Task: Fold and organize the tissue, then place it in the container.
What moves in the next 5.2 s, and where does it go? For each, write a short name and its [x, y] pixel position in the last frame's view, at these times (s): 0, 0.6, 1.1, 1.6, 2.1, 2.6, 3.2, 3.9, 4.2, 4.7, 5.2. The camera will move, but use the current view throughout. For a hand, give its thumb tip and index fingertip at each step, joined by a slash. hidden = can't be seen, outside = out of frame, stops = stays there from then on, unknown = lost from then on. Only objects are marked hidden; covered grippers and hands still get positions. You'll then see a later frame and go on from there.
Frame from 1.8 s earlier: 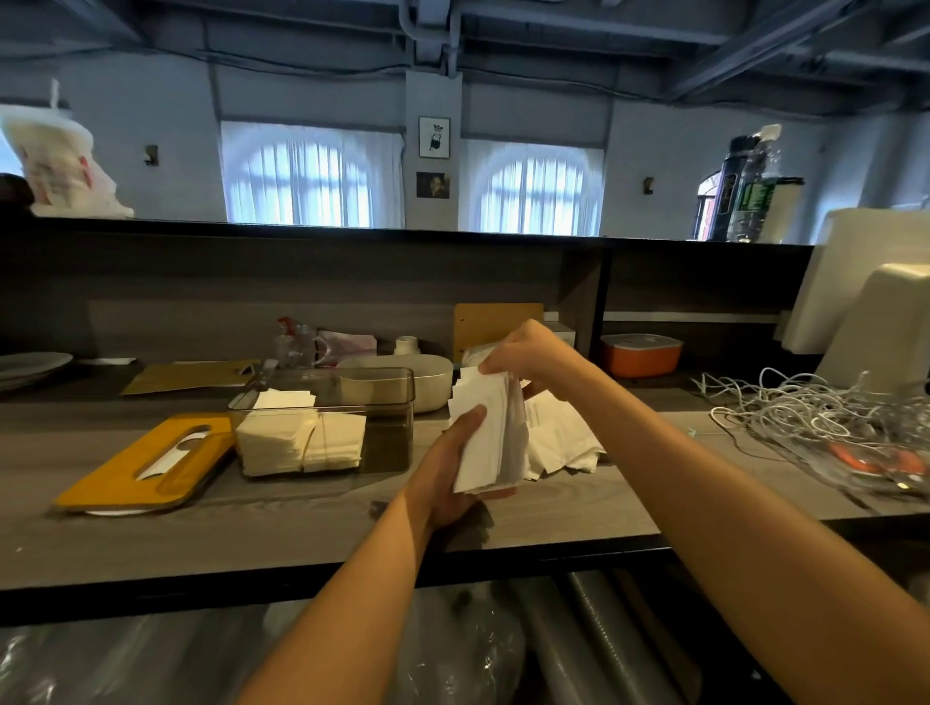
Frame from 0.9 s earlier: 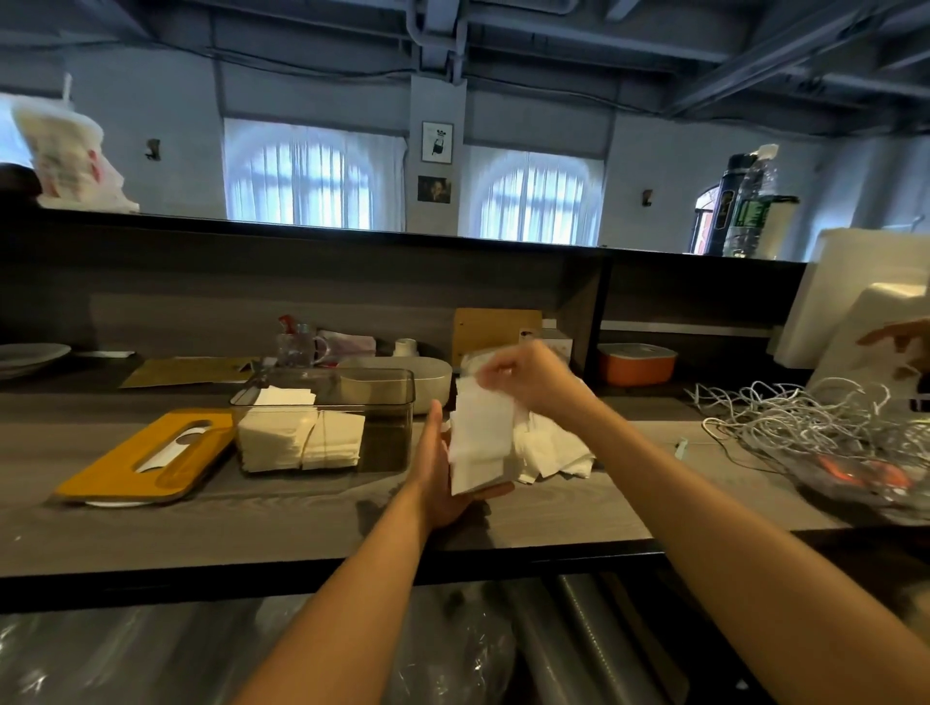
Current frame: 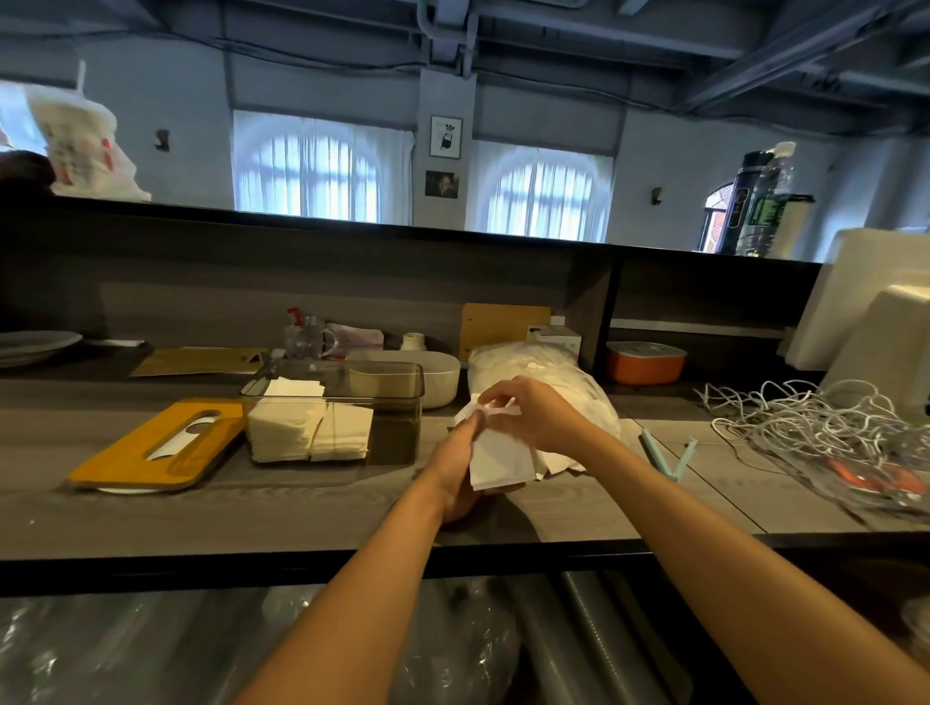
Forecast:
stack of white tissues: [498, 446] [501, 439] [518, 438] [509, 453] [496, 463] [503, 468] [499, 473] [496, 471] [481, 438] [487, 433] [468, 443]
left hand: [482, 408]/[510, 422] [510, 431]/[505, 419] [538, 442]/[510, 415] [488, 412]/[477, 409] [454, 416]/[460, 411] [474, 418]/[479, 411] [522, 461]/[505, 411] [516, 476]/[501, 456] [496, 409]/[474, 431] [476, 403]/[472, 409] [458, 432]/[446, 414]
right hand: [483, 415]/[478, 401] [494, 393]/[486, 380] [530, 398]/[526, 408] [522, 418]/[535, 406] [527, 418]/[520, 430] [533, 423]/[523, 433] [547, 406]/[511, 416] [553, 406]/[510, 414] [571, 408]/[528, 414] [503, 416]/[488, 413] [488, 454]/[491, 402]

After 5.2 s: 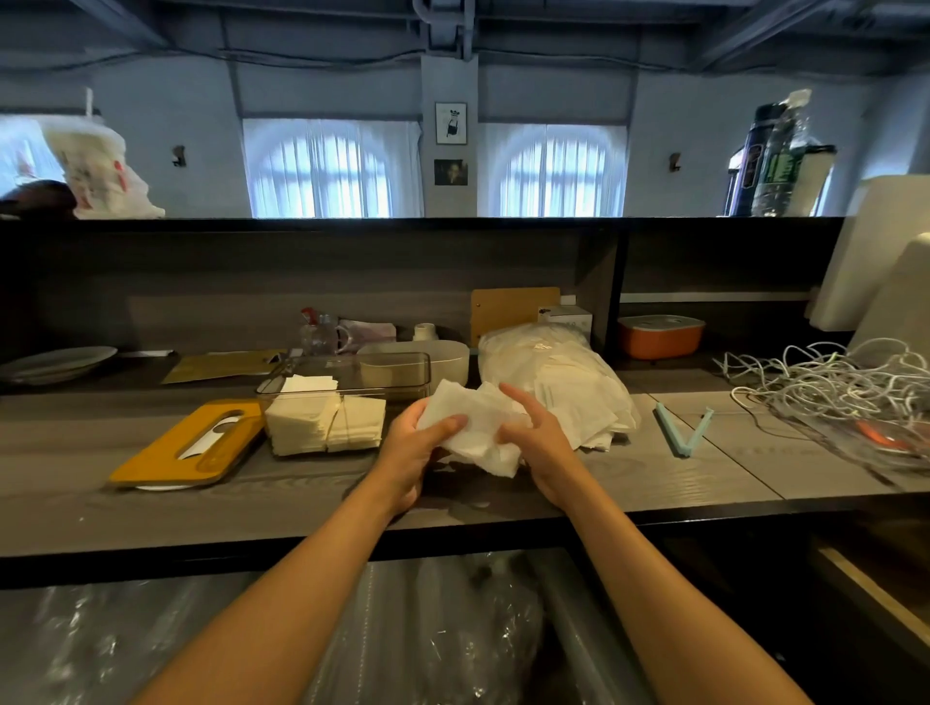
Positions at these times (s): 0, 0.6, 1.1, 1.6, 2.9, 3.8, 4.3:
stack of white tissues: [475, 426] [499, 439] [503, 449] [506, 448] [391, 347] [400, 404] [386, 412]
left hand: [464, 416]/[452, 400] [463, 397]/[467, 403] [471, 405]/[486, 408] [479, 392]/[484, 436] [393, 340]/[389, 351] [396, 377]/[384, 385] [351, 336]/[358, 381]
right hand: [495, 435]/[496, 385] [519, 395]/[529, 390] [523, 405]/[517, 426] [535, 383]/[505, 407] [400, 329]/[409, 334] [412, 338]/[424, 327] [361, 342]/[367, 366]

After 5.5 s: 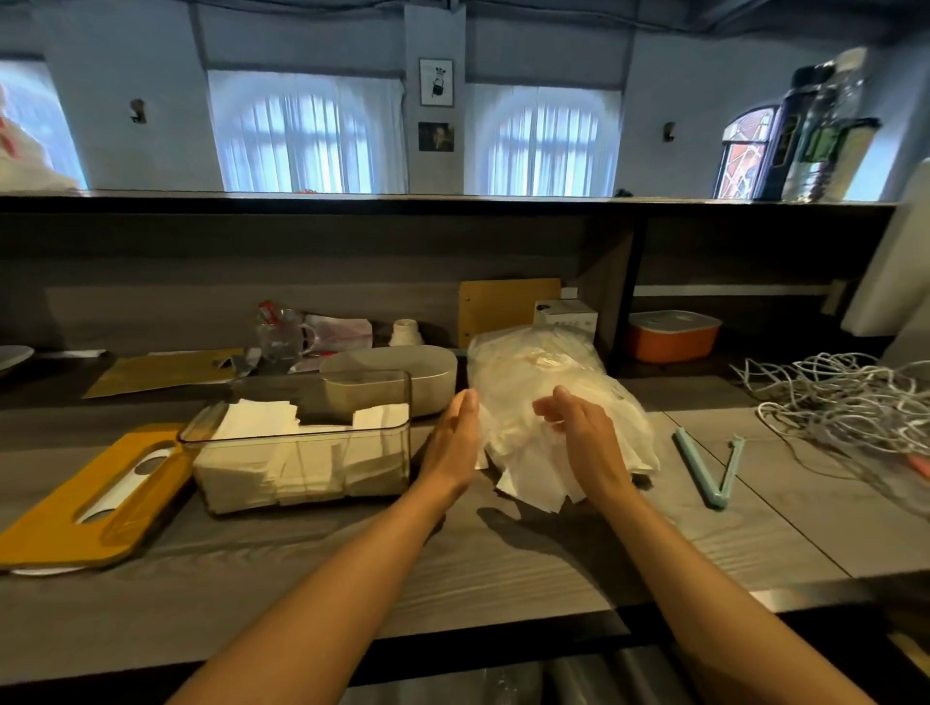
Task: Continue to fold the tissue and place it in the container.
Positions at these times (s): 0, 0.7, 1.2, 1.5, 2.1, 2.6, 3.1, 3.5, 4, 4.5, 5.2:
stack of white tissues: hidden [475, 461] [537, 448] [527, 430] [492, 410] [501, 385] [521, 414] [516, 420] [516, 410] [496, 399] [535, 419]
left hand: [471, 386]/[478, 385] [470, 423]/[491, 431] [537, 396]/[552, 403] [517, 382]/[526, 373] [462, 374]/[491, 371] [456, 382]/[480, 380] [479, 383]/[519, 395] [507, 404]/[519, 398] [467, 383]/[520, 396] [499, 401]/[496, 394] [516, 383]/[543, 395]
right hand: [558, 385]/[532, 403] [583, 405]/[561, 416] [580, 403]/[577, 378] [535, 453]/[550, 391] [558, 407]/[573, 414] [521, 319]/[506, 344] [513, 360]/[515, 367] [517, 367]/[523, 384] [525, 341]/[517, 362] [595, 341]/[537, 370] [579, 330]/[550, 361]

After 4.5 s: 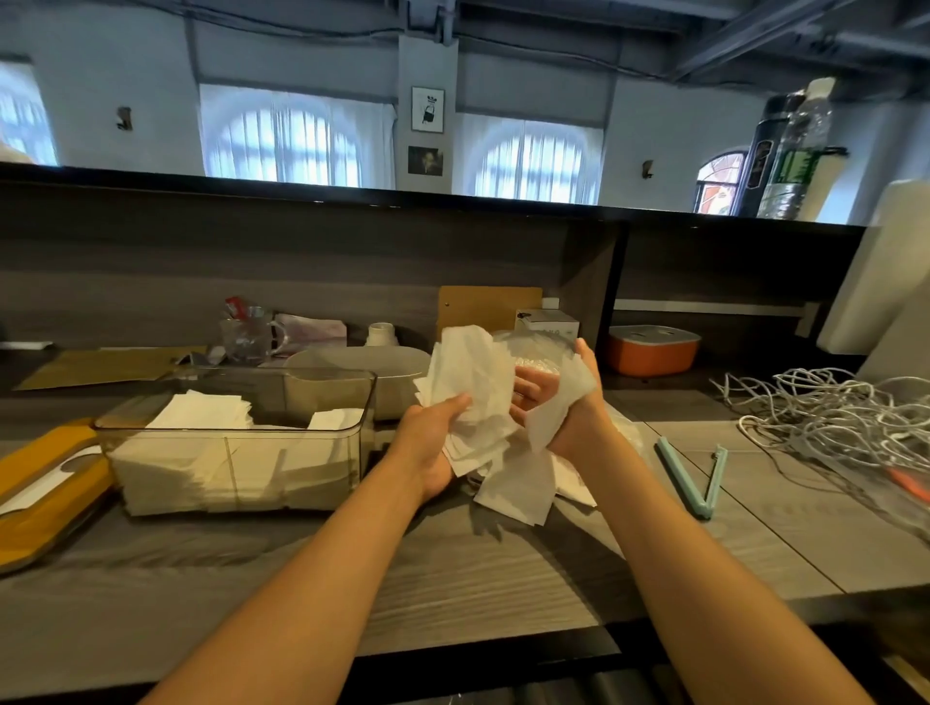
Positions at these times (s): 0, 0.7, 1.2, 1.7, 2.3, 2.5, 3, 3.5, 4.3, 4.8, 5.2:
stack of white tissues: [472, 400] [512, 420] [492, 413] [482, 405] [491, 405] [496, 402] [475, 416] [483, 423] [468, 396] [464, 412] [477, 417]
left hand: [475, 401]/[472, 395] [492, 380]/[522, 396] [481, 402]/[498, 393] [447, 373]/[491, 376] [485, 386]/[497, 384] [467, 381]/[504, 380] [446, 382]/[485, 381] [492, 396]/[503, 403] [441, 379]/[466, 381] [440, 381]/[468, 385] [473, 394]/[491, 397]
right hand: [577, 341]/[516, 372] [560, 327]/[529, 358] [520, 333]/[492, 364] [524, 340]/[517, 344] [480, 359]/[495, 377] [494, 366]/[507, 366] [535, 331]/[544, 322] [505, 347]/[495, 348] [504, 353]/[497, 359] [520, 335]/[512, 342] [492, 378]/[473, 390]

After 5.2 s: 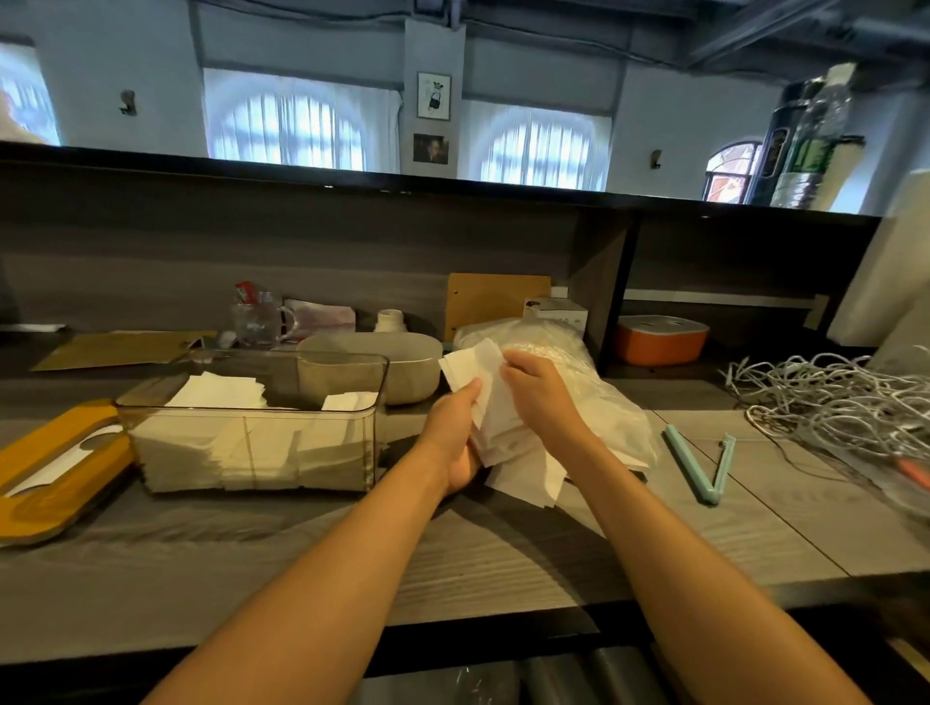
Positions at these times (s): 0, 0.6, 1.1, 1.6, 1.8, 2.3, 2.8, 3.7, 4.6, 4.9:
stack of white tissues: [488, 403] [476, 418] [470, 452] [488, 459] [489, 454] [494, 453] [510, 484] [499, 471] [508, 470] [494, 461]
left hand: [485, 379]/[502, 383] [474, 409]/[492, 407] [456, 430]/[481, 428] [451, 398]/[515, 424] [490, 428]/[508, 429] [496, 437]/[511, 439] [520, 444]/[537, 453] [494, 431]/[527, 443] [528, 452]/[525, 445] [481, 423]/[506, 436]
right hand: [504, 364]/[484, 376] [519, 462]/[539, 426] [594, 404]/[582, 418] [519, 440]/[504, 435] [528, 423]/[511, 405] [570, 407]/[564, 415] [539, 410]/[538, 416] [546, 414]/[538, 421] [557, 422]/[556, 424] [562, 419]/[562, 427]

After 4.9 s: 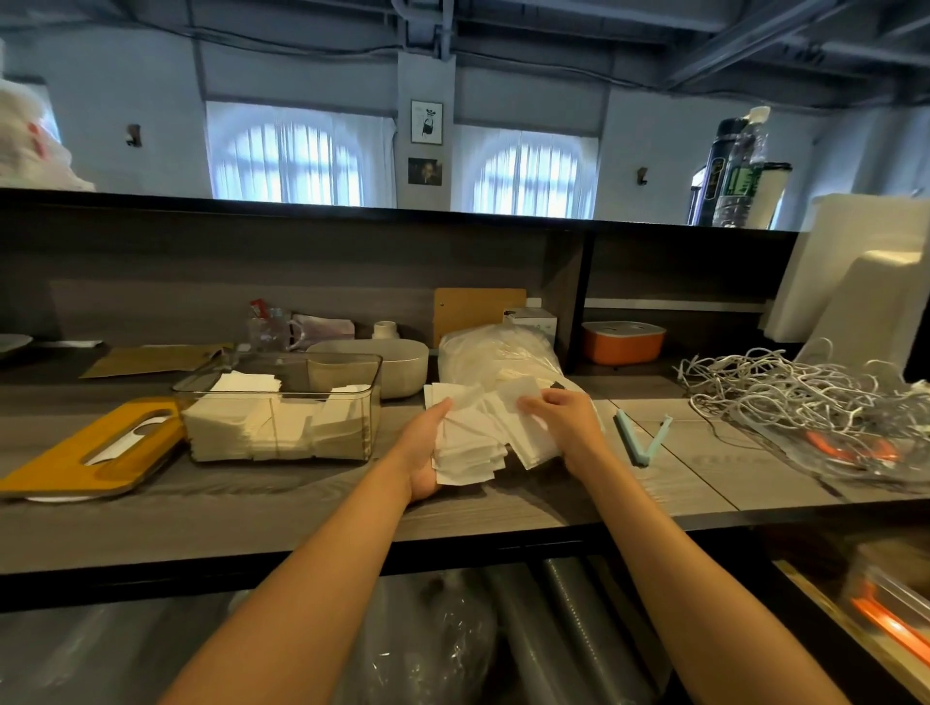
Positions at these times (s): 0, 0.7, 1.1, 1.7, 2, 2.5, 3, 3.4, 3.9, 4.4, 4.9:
stack of white tissues: [466, 435] [476, 441] [479, 440] [464, 426] [466, 431] [478, 424] [494, 442] [500, 449] [500, 454] [503, 462] [495, 448]
left hand: [456, 404]/[476, 415] [455, 393]/[481, 413] [484, 426]/[491, 427] [419, 382]/[472, 393] [459, 385]/[479, 396] [462, 414]/[462, 397] [471, 399]/[472, 405] [458, 402]/[474, 424] [458, 405]/[461, 398] [492, 410]/[491, 406] [508, 436]/[498, 429]
right hand: [519, 398]/[520, 406] [498, 395]/[502, 413] [492, 399]/[498, 415] [512, 368]/[511, 386] [481, 406]/[484, 432] [485, 426]/[499, 402] [510, 403]/[529, 397] [529, 406]/[524, 430] [529, 409]/[519, 420] [535, 404]/[517, 424] [543, 395]/[518, 404]

